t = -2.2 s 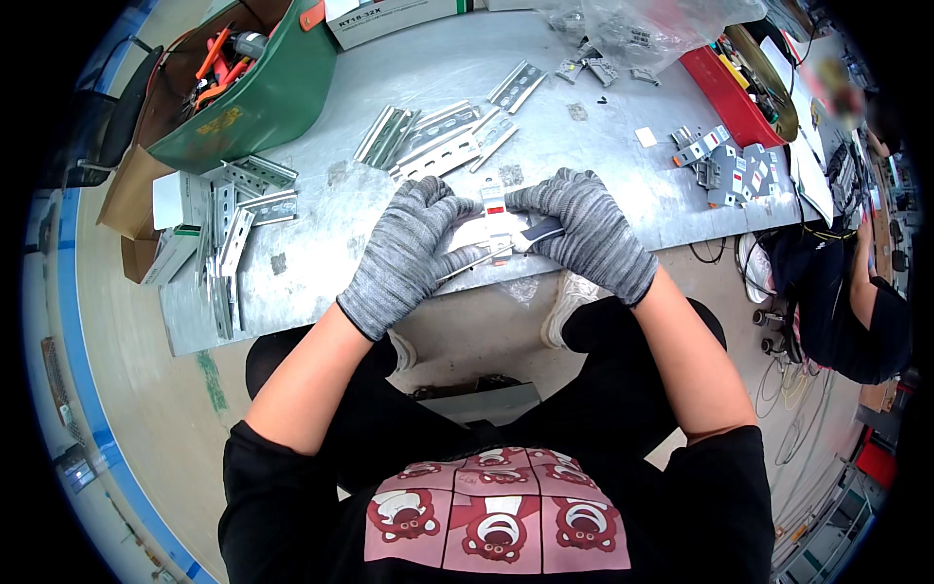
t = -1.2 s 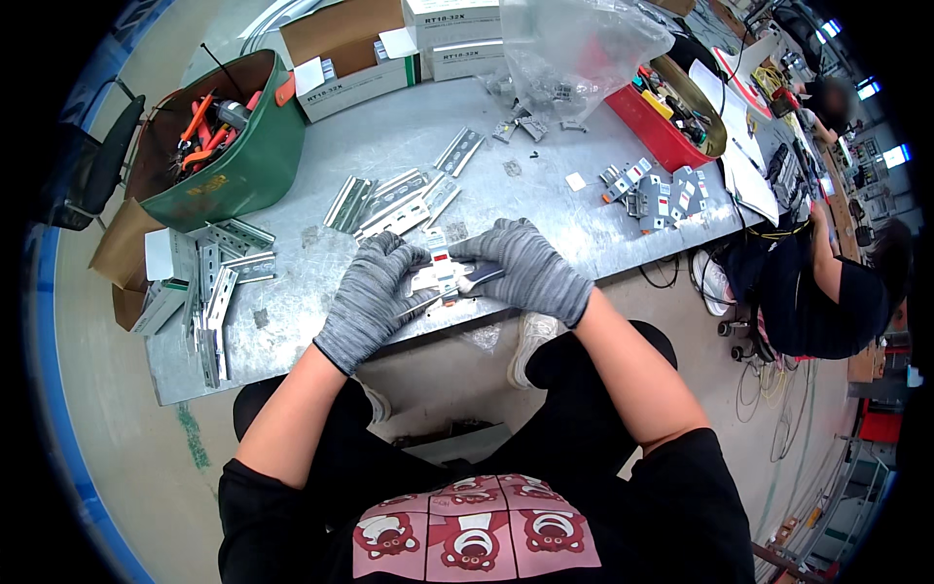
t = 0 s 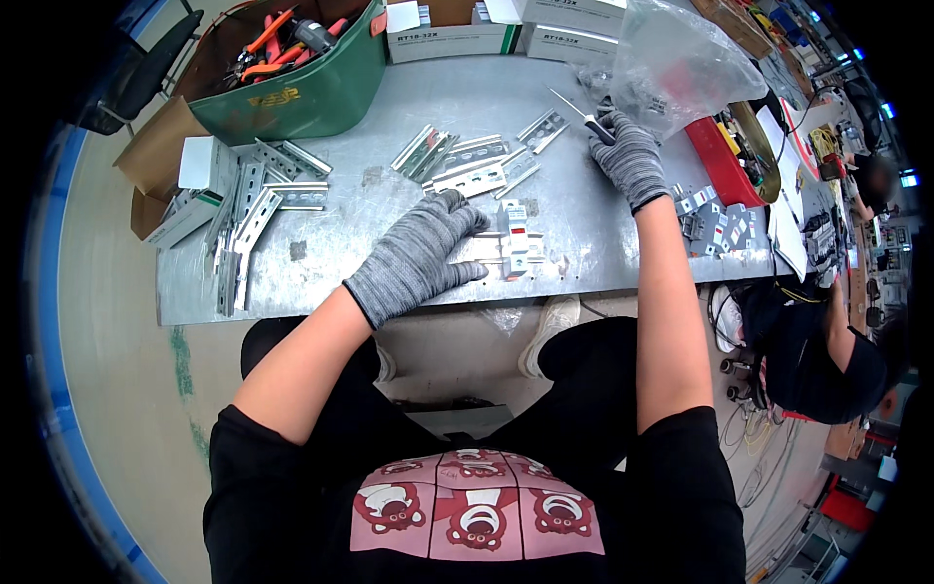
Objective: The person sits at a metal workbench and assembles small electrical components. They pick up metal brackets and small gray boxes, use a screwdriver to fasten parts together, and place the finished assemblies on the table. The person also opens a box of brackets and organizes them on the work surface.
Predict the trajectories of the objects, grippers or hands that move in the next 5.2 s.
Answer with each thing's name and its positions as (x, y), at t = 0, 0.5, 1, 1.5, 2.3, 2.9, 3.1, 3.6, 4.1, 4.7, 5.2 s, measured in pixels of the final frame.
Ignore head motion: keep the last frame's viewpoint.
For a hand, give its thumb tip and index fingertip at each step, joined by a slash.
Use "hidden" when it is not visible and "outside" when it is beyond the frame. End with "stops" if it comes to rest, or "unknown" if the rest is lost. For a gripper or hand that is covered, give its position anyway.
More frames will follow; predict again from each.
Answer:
screwdriver with dark blue and white handle: (590, 121) (614, 112) (595, 166) (608, 156) (544, 236) (540, 217) (539, 218) (540, 222) (554, 219) (550, 223) (559, 225)
gray fuse holder with red indicator: (514, 237) (514, 237) (514, 237) (514, 237) (518, 237) (520, 237) (519, 238) (520, 241) (529, 233) (528, 247) (533, 247)
small gray rail end clamp: hidden hidden hidden hidden (493, 249) (497, 235) (498, 239) (502, 250) (510, 251) stops
left hand: (480, 270)/(478, 223) (473, 271)/(476, 221) (399, 180)/(397, 165) (391, 158)/(391, 143) (502, 274)/(497, 218) (501, 261)/(494, 216) (502, 262)/(493, 218) (498, 267)/(492, 227) (505, 267)/(507, 237) (502, 263)/(506, 229) (513, 281)/(511, 229)
right hand: (594, 141)/(603, 127) (608, 137)/(617, 124) (598, 186)/(606, 170) (605, 179)/(615, 157) (535, 267)/(538, 230) (521, 278)/(534, 203) (520, 277)/(534, 205) (520, 280)/(535, 210) (530, 277)/(545, 207) (525, 288)/(532, 203) (528, 286)/(536, 207)

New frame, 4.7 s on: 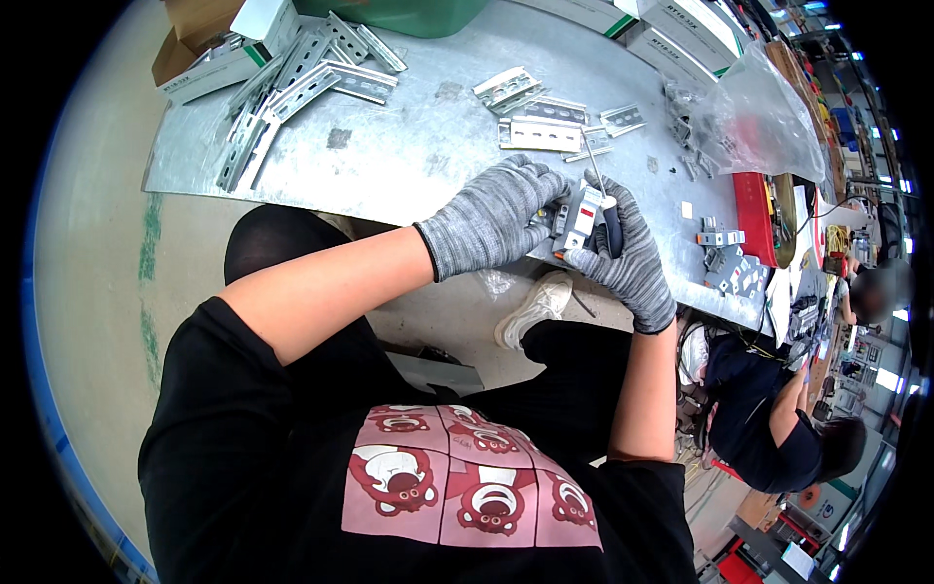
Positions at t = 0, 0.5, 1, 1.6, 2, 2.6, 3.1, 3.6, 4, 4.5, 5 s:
screwdriver with dark blue and white handle: (609, 203) (616, 208) (621, 216) (618, 307) (604, 289) (605, 275) (593, 268) (653, 249) (605, 230) (606, 226) (615, 218)
short slotted metal mounting rail: (544, 219) (546, 219) (548, 230) (551, 223) hidden hidden hidden (555, 236) (544, 229) (546, 222) (555, 214)
left hand: (548, 224)/(562, 192) (551, 245)/(565, 195) (552, 242)/(596, 194) (549, 236)/(606, 191) (549, 231)/(605, 194) (553, 238)/(600, 203) (565, 256)/(598, 208) (566, 262)/(597, 202) (555, 251)/(556, 204) (546, 240)/(557, 189) (546, 226)/(561, 187)
right hand: (566, 255)/(594, 179) (570, 255)/(596, 183) (595, 244)/(624, 197) (623, 322)/(631, 298) (617, 304)/(626, 290) (623, 283)/(624, 272) (626, 293)/(624, 282) (622, 270)/(648, 238) (582, 252)/(602, 226) (585, 247)/(601, 223) (599, 238)/(608, 210)

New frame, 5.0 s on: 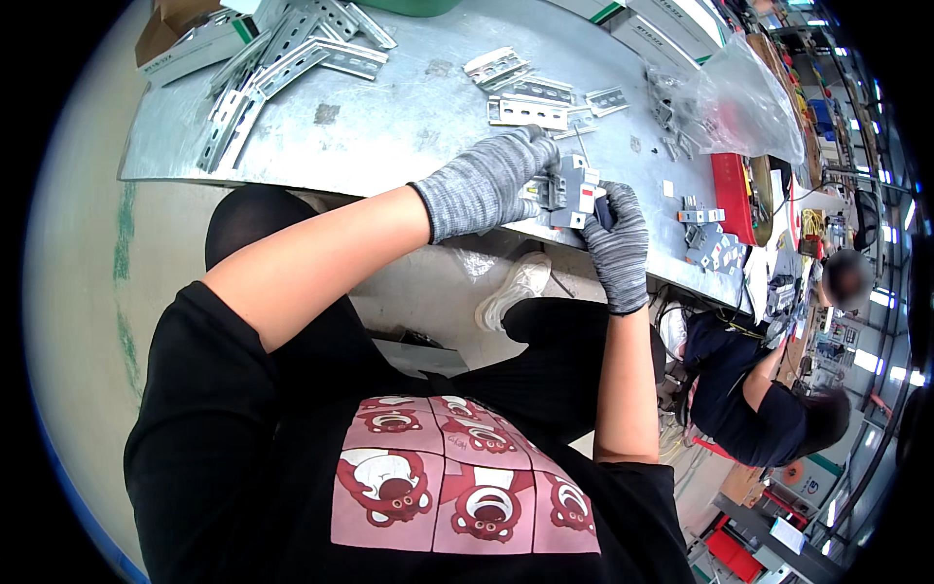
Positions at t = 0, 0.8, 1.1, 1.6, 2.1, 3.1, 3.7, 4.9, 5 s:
screwdriver with dark blue and white handle: (600, 196) (681, 219) (641, 228) (599, 199) (619, 210) (619, 210) (618, 197) (596, 167) (586, 172)
gray fuse holder with red indicator: (575, 193) (578, 187) (579, 187) (575, 185) (583, 186) (582, 192) (577, 187) (560, 199) (556, 198)
left hand: (533, 202)/(548, 164) (537, 196)/(555, 165) (540, 192)/(550, 165) (545, 203)/(558, 171) (555, 200)/(555, 172) (551, 208)/(561, 173) (553, 192)/(552, 169) (543, 199)/(548, 169) (543, 200)/(549, 170)
right hand: (584, 215)/(592, 187) (673, 258)/(693, 221) (670, 264)/(672, 242) (648, 240)/(624, 192) (638, 236)/(649, 156) (643, 239)/(638, 166) (637, 222)/(637, 156) (620, 241)/(608, 170) (619, 248)/(596, 177)

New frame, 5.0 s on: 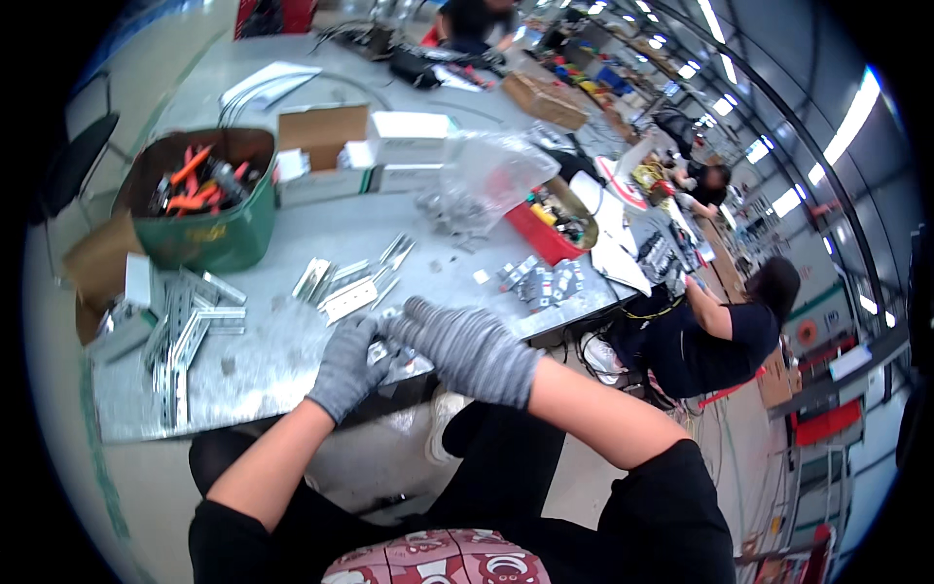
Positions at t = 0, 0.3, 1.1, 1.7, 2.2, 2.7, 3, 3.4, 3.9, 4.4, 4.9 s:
screwdriver with dark blue and white handle: (387, 327) (407, 331) (406, 339) (406, 328) (466, 286) (420, 307) (431, 302) (445, 294) (459, 286) (481, 351) (480, 359)
gray fuse holder with red indicator: (398, 347) (394, 341) (402, 339) (403, 336) (401, 334) (394, 340) (399, 337) (424, 329) (424, 328) (424, 328) (432, 331)
small gray rail end clamp: hidden (379, 347) (386, 346) (392, 345) (387, 340) (384, 346) (388, 344) (404, 335) (402, 334) (403, 332) (418, 333)
left hand: (392, 354)/(382, 332) (389, 358)/(376, 335) (397, 349)/(390, 330) (403, 349)/(396, 323) (380, 357)/(367, 329) (377, 361)/(369, 337) (381, 363)/(367, 329) (396, 355)/(392, 316) (393, 355)/(389, 317) (403, 351)/(394, 316) (409, 347)/(409, 314)
right hand: (439, 357)/(395, 326) (437, 351)/(406, 325) (426, 347)/(410, 337) (423, 331)/(421, 323) (461, 313)/(470, 286) (417, 324)/(410, 317) (422, 319)/(416, 320) (437, 310)/(429, 310) (447, 304)/(445, 293) (496, 367)/(496, 350) (494, 373)/(492, 358)

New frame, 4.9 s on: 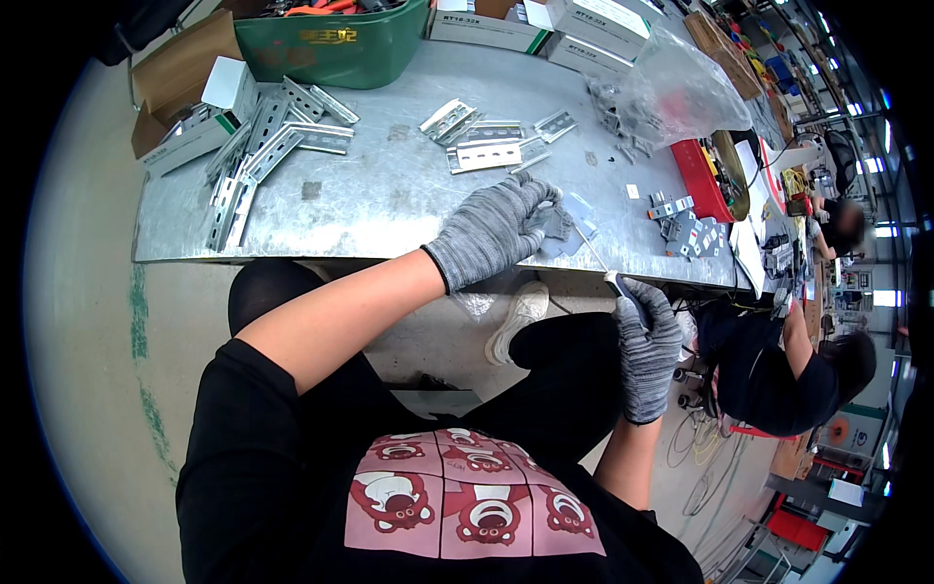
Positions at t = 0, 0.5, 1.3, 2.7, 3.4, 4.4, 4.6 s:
screwdriver with dark blue and white handle: (613, 279) (605, 272) (613, 264) (612, 249) (612, 247) (635, 237) (595, 315)
gray fuse holder with red indicator: (572, 225) (571, 222) (571, 222) (563, 213) stops
small gray rail end clamp: (555, 220) (552, 217) (551, 217) (548, 208) stops
left hand: (539, 232)/(552, 195) (538, 217)/(547, 190) (540, 211)/(550, 196) (532, 199)/(543, 190) stops
right hand: (621, 301)/(626, 283) (617, 295)/(618, 278) (643, 277)/(632, 278) (659, 269)/(668, 239) (651, 275)/(669, 244) (692, 255)/(697, 237) (598, 225)/(592, 199)

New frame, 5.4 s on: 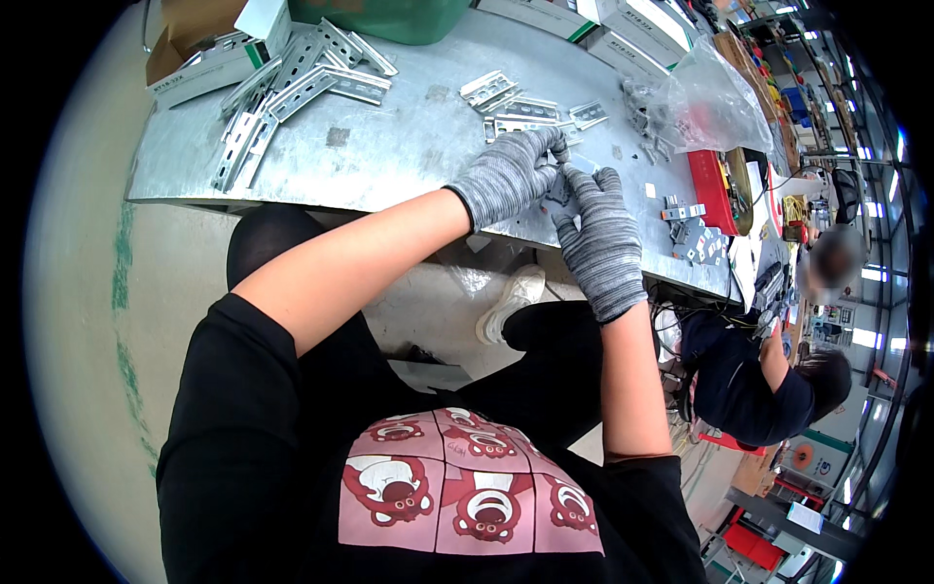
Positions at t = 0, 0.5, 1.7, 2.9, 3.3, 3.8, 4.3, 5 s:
screwdriver with dark blue and white handle: hidden hidden hidden (642, 207) (608, 214) (605, 219) (610, 215) (591, 182)
gray fuse holder with red indicator: (574, 181) (562, 188) (566, 199) (562, 193) (562, 195) (565, 198) (567, 194) (538, 190)
left hand: (553, 167)/(558, 158) (545, 172)/(544, 168) (549, 174)/(550, 162) (539, 202)/(534, 182) (536, 207)/(530, 180) (537, 209)/(535, 178) (546, 204)/(534, 177) (529, 198)/(530, 172)
right hand: (570, 211)/(572, 173) (565, 202)/(572, 172) (563, 197)/(552, 166) (667, 226)/(682, 225) (614, 243)/(623, 236) (624, 252)/(618, 226) (617, 242)/(635, 191) (595, 244)/(599, 181)

